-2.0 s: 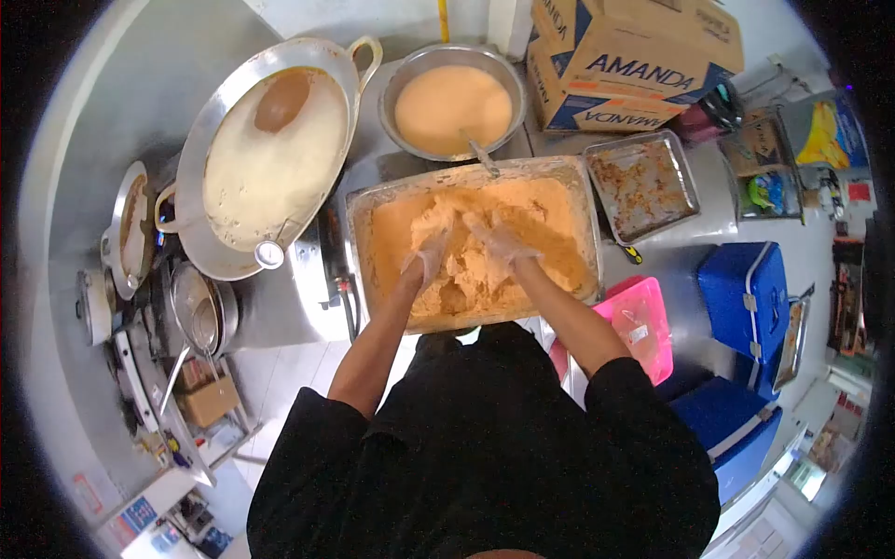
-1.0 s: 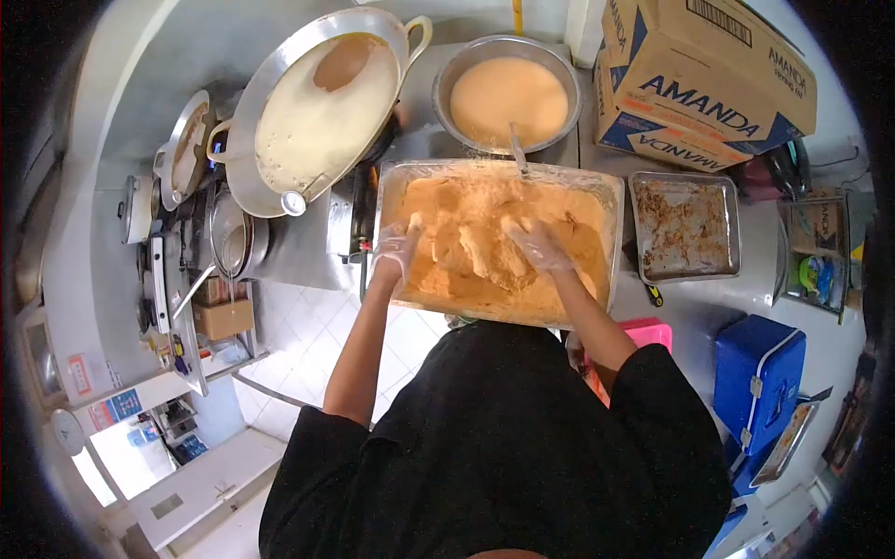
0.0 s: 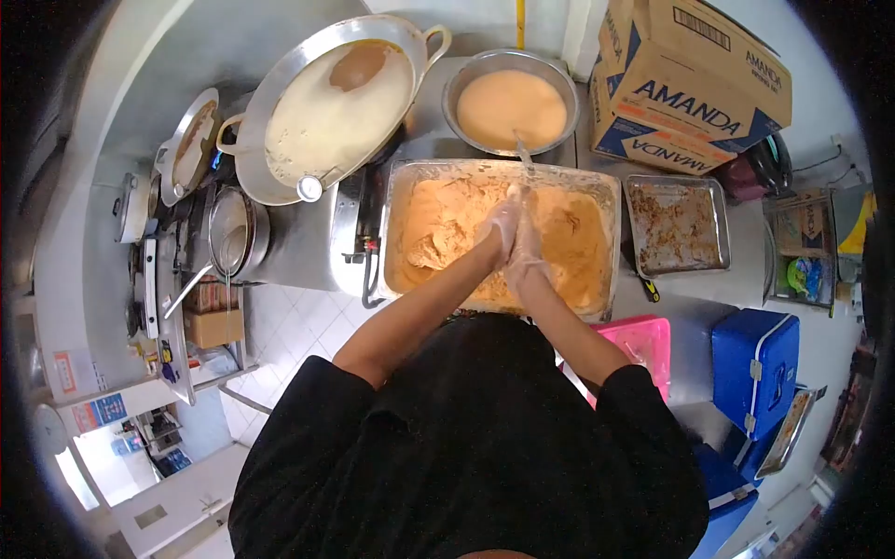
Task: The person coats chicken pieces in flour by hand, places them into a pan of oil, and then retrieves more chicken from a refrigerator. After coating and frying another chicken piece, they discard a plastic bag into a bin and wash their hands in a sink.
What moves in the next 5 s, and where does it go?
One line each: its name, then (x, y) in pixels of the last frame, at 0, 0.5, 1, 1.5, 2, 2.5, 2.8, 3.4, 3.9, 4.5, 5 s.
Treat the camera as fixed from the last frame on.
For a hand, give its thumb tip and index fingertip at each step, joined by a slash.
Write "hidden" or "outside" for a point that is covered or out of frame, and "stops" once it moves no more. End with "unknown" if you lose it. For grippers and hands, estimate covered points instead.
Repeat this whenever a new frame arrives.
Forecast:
clear plastic tub of orange flour: (499, 239) (499, 239) (498, 241) (488, 291) (326, 389) (246, 412) (209, 382) (184, 309) (181, 304) (199, 288) (196, 291)
left hand: (520, 194)/(538, 202) (514, 221)/(533, 232) (387, 226)/(384, 232) (376, 287)/(373, 294) (266, 431)/(271, 432) (234, 456)/(238, 463) (196, 424)/(202, 428) (176, 340)/(180, 343) (173, 335)/(177, 338) (187, 326)/(190, 326) (188, 326)/(191, 327)
right hand: (540, 223)/(528, 221) (550, 207)/(557, 206) (611, 242)/(607, 247) (633, 278)/(633, 275) (409, 318)/(414, 317) (245, 356)/(254, 357) (216, 329)/(221, 327) (185, 270)/(192, 267) (184, 262)/(189, 259) (179, 290)/(182, 287) (175, 284)/(177, 280)

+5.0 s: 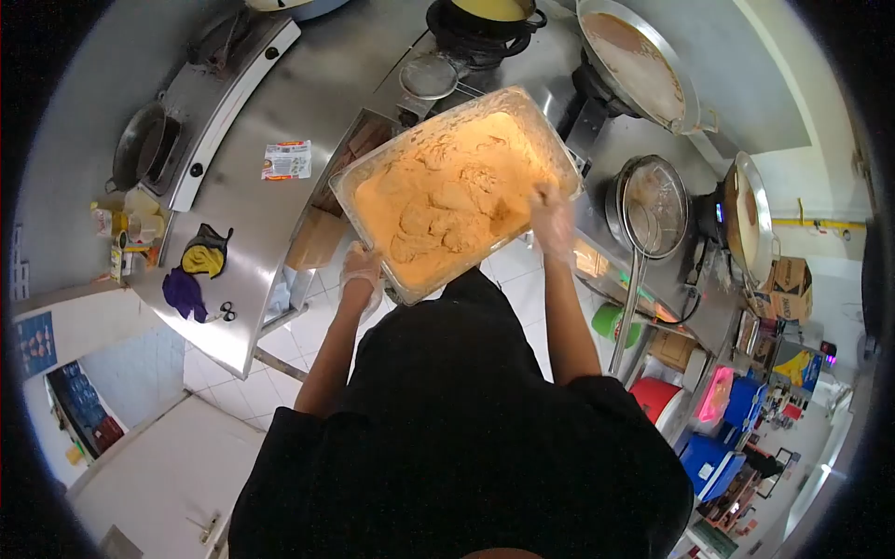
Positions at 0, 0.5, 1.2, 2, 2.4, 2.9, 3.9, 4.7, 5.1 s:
clear plastic tub of orange flour: (454, 193) (454, 190) (455, 185) (445, 181) (442, 181) (446, 182) (459, 179) (449, 180) (443, 178)
flour-coated chicken: hidden (487, 167) (472, 155) (488, 138) (510, 143) (514, 147) (638, 60) hidden hidden
flour-coated chicken: hidden hidden hidden hidden hidden hidden hidden (473, 185) (485, 163)
left hand: (378, 244)/(370, 247) (374, 247)/(364, 252) (369, 238)/(359, 248) (362, 236)/(352, 243) (362, 240)/(356, 245) (361, 239)/(351, 243) (366, 234)/(353, 245) (362, 243)/(356, 247) (354, 236)/(353, 243)
right hand: (541, 191)/(540, 183) (472, 174)/(479, 166) (466, 155)/(470, 151) (486, 131)/(488, 127) (516, 113)/(515, 121) (540, 129)/(539, 130) (656, 46)/(654, 39) (466, 184)/(469, 174) (480, 167)/(475, 153)

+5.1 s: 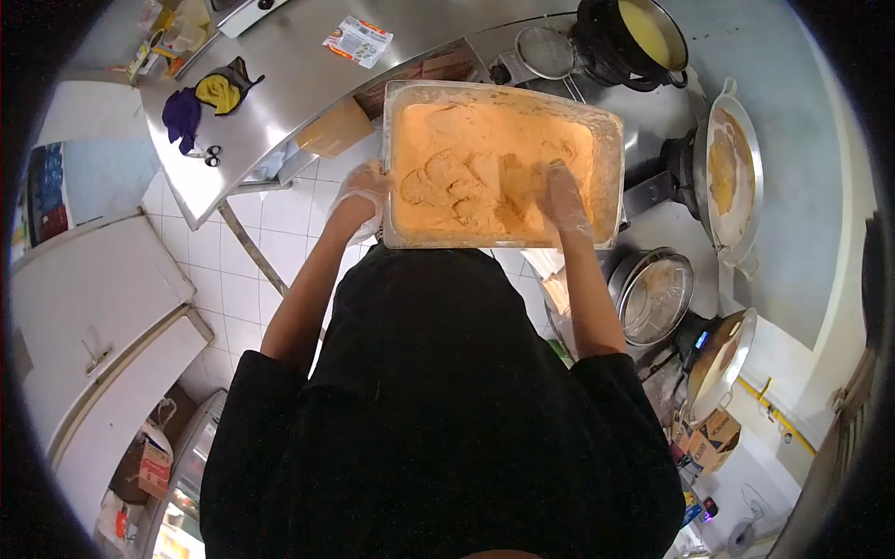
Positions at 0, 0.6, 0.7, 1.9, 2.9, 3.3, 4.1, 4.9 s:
clear plastic tub of orange flour: (501, 166) (503, 165) (504, 166) (518, 173) (519, 170) (514, 168) (505, 172) (503, 166)
flour-coated chicken: (543, 177) (491, 166) (469, 169) (488, 173) (746, 198) (727, 219) hidden hidden
flour-coated chicken: hidden hidden hidden hidden hidden hidden (473, 185) (453, 164)
left hand: (391, 167)/(385, 171) (391, 171)/(383, 172) (391, 171)/(383, 171) (402, 179)/(394, 176) (406, 178)/(400, 180) (401, 172)/(394, 178) (396, 179)/(386, 184) (395, 176)/(387, 175)
right hand: (536, 177)/(540, 163) (488, 162)/(481, 154) (462, 172)/(465, 154) (476, 170)/(494, 171) (759, 205)/(759, 205) (754, 214)/(754, 217) (460, 190)/(470, 178) (451, 156)/(461, 156)

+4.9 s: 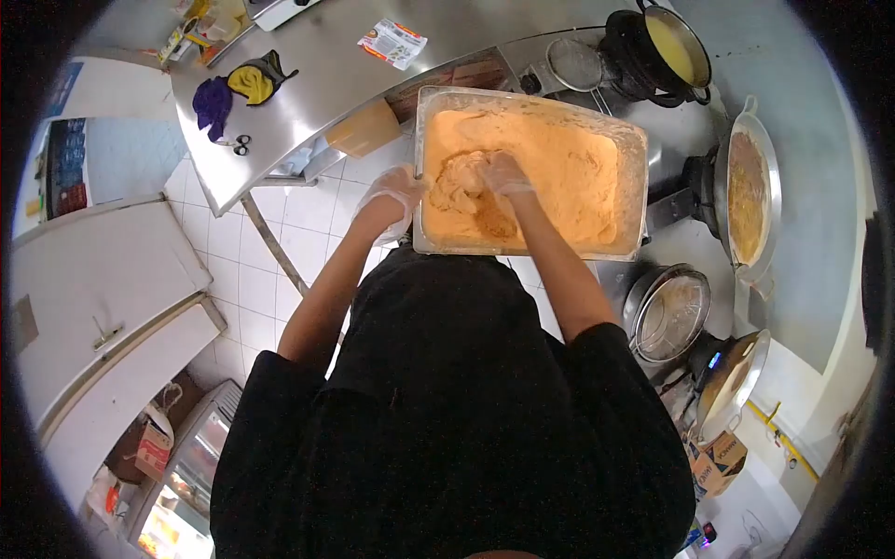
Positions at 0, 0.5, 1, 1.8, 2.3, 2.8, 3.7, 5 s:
flour-coated chicken: (478, 170) (458, 176) (507, 185) (708, 210) (767, 213) hidden hidden hidden
flour-coated chicken: hidden hidden hidden hidden hidden hidden (502, 182) (589, 193)
right hand: (477, 162)/(486, 163) (452, 183)/(463, 182) (512, 171)/(525, 170) (726, 213)/(721, 214) (777, 206)/(780, 214) (756, 162)/(752, 157) (499, 182)/(509, 176) (596, 187)/(602, 181)

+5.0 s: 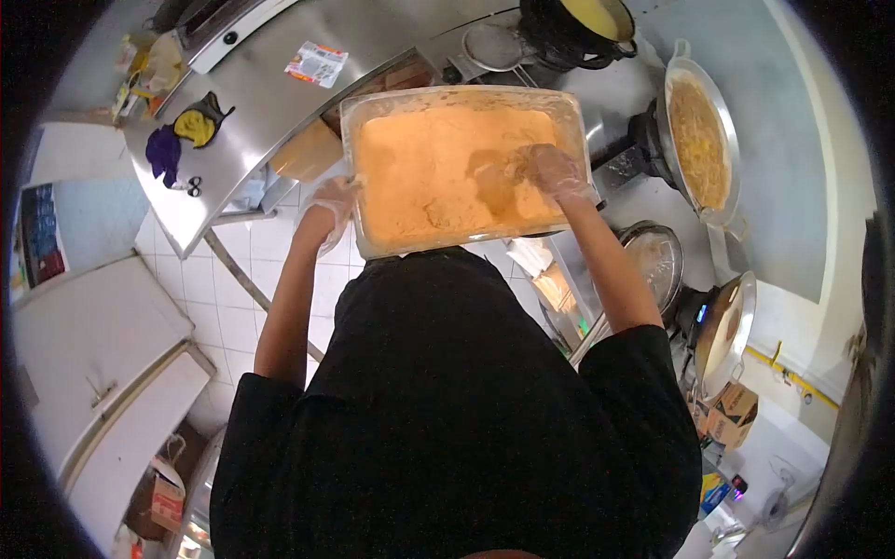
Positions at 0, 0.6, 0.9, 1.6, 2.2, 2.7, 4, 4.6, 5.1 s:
clear plastic tub of orange flour: (467, 170) (477, 168) (478, 166) (471, 165) (449, 163) (449, 163) (477, 168) (468, 165) (460, 165)
flour-coated chicken: (520, 166) (718, 126) (704, 116) hidden hidden hidden hidden hidden hidden
flour-coated chicken: hidden hidden hidden hidden (516, 188) (534, 181) (726, 148) hidden hidden
right hand: (525, 158)/(532, 152) (731, 123)/(735, 123) (715, 112)/(715, 108) (528, 164)/(518, 161) (495, 183)/(501, 179) (525, 176)/(533, 158) (732, 146)/(736, 138) (565, 135)/(561, 132) (440, 198)/(445, 185)

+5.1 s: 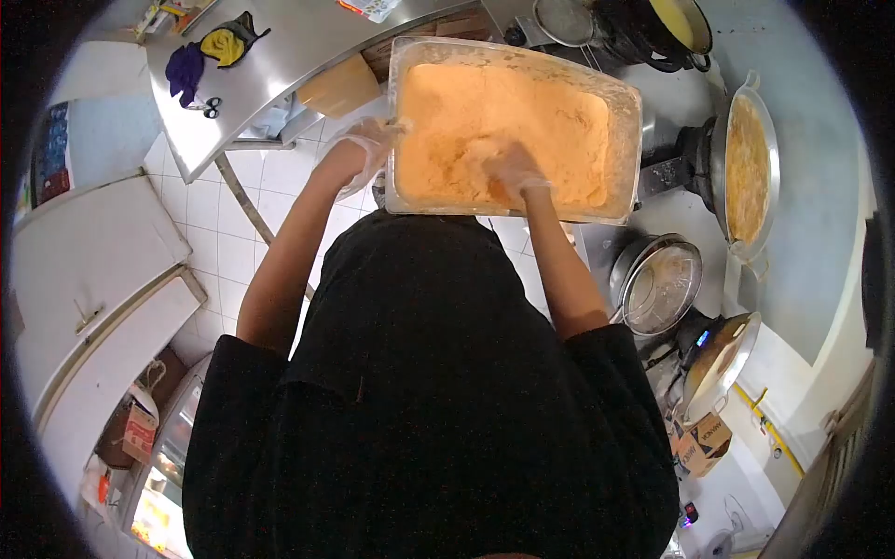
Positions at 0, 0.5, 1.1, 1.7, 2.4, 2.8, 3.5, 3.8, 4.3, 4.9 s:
clear plastic tub of orange flour: (512, 131) (512, 134) (521, 143) (527, 142) (528, 138) (529, 138) (520, 137) (521, 135) (528, 133) (556, 133)
flour-coated chicken: (485, 151) (565, 158) (610, 157) (765, 187) hidden hidden hidden hidden hidden hidden
left hand: (405, 123)/(390, 138) (406, 126)/(389, 144) (405, 124)/(399, 138) (397, 119)/(394, 132) (400, 128)/(390, 135) (409, 117)/(401, 142) (404, 105)/(403, 114) (407, 96)/(404, 110) (403, 102)/(402, 112) (415, 99)/(406, 114)
right hand: (479, 160)/(487, 148) (555, 156)/(563, 142) (628, 156)/(638, 149) (788, 188)/(791, 177) (720, 117)/(717, 108) (480, 119)/(508, 93) (457, 145)/(491, 127) (476, 122)/(487, 110) (535, 149)/(536, 151) (647, 153)/(639, 155)

